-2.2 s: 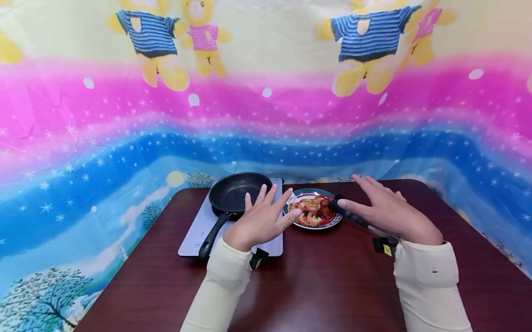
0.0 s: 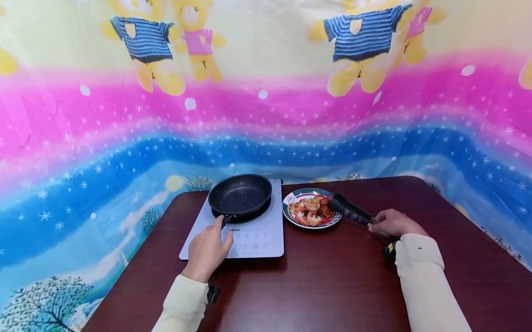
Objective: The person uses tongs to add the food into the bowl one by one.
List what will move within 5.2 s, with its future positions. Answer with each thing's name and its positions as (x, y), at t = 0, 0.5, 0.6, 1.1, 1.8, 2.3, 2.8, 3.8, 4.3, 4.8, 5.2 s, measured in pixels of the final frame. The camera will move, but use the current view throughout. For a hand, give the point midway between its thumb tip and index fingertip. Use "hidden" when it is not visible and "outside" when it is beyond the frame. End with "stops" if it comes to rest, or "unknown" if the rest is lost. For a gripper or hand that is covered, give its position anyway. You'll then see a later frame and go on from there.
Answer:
black kitchen tongs: (354, 213) (353, 208) (352, 208) (351, 212) (345, 214) (344, 214) (344, 208) (286, 199) (280, 203) stops
round reddish-brown food slice: (327, 211) (327, 211) (327, 211) (327, 211) hidden hidden (324, 207) (265, 190) (261, 195) stops
right hand: (376, 229) (373, 223) (373, 223) (376, 227) (364, 228) (366, 229) (366, 219) (302, 207) (295, 213) stops

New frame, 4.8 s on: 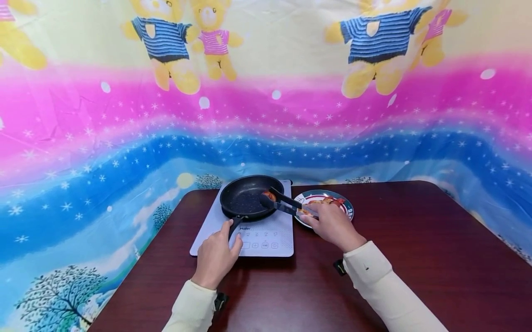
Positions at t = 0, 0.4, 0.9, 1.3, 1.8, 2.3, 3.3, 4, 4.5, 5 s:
black kitchen tongs: (288, 204) (288, 204) (287, 206) (289, 205) (317, 200) (343, 211) (341, 219) stops
round reddish-brown food slice: (269, 196) (269, 196) (256, 203) stops
right hand: (304, 215) (306, 215) (307, 216) (311, 214) (339, 209) (370, 217) (367, 224) stops

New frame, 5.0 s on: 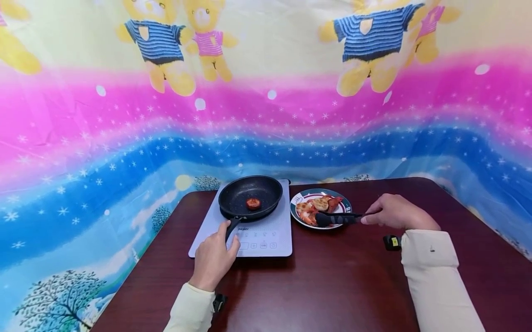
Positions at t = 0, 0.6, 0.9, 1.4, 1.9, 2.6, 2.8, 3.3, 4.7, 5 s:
black kitchen tongs: (342, 219) (341, 218) (340, 218) (337, 206) (328, 194) (291, 200) (291, 199) (294, 200) (325, 214) (322, 214)
red and white shrimp: hidden hidden (318, 218) (315, 202) (303, 189) (268, 194) (265, 203) stops
right hand: (367, 223) (365, 224) (363, 223) (360, 215) (350, 206) (314, 209) (314, 210) (319, 216) (349, 221) (345, 220)

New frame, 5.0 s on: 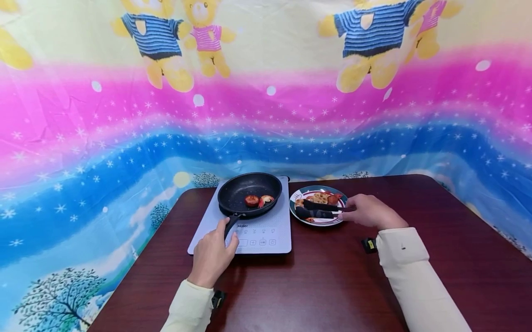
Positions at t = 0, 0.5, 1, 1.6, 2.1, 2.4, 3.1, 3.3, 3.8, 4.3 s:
black kitchen tongs: (322, 211) (327, 205) (325, 207) (318, 214) (320, 212) (320, 208) (287, 190) (282, 197) (284, 199) (286, 196)
red and white shrimp: hidden hidden hidden hidden (299, 210) (298, 204) (268, 177) (254, 203) stops
right hand: (345, 217) (349, 210) (347, 213) (341, 221) (347, 220) (348, 216) (306, 201) (300, 208) (301, 208) (307, 207)

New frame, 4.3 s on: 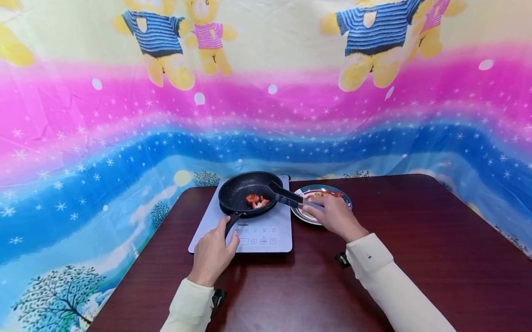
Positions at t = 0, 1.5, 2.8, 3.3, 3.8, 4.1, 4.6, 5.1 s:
black kitchen tongs: (288, 196) (310, 191) (330, 212) (323, 213) (322, 212) (323, 209) (328, 210) (326, 216)
right hand: (308, 206) (329, 201) (350, 217) (342, 225) (339, 223) (340, 218) (347, 220) (348, 225)

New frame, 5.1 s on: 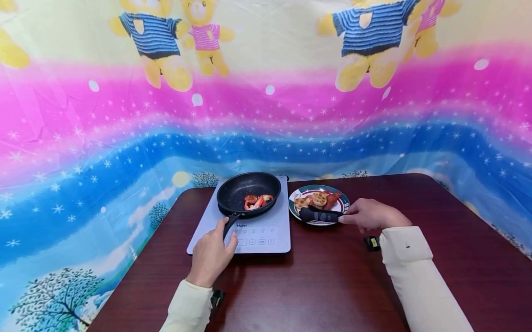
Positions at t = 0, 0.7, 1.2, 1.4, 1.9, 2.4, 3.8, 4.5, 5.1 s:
black kitchen tongs: (324, 216) (321, 216) (324, 211) (322, 203) (301, 190) (286, 195) (296, 197) (327, 185) (334, 196)
pale yellow food slice: hidden hidden (303, 209) (301, 199) (280, 173) (265, 181) (270, 196) stops
right hand: (346, 224) (340, 226) (345, 221) (341, 214) (317, 202) (303, 206) (314, 213) (345, 199) (350, 207)

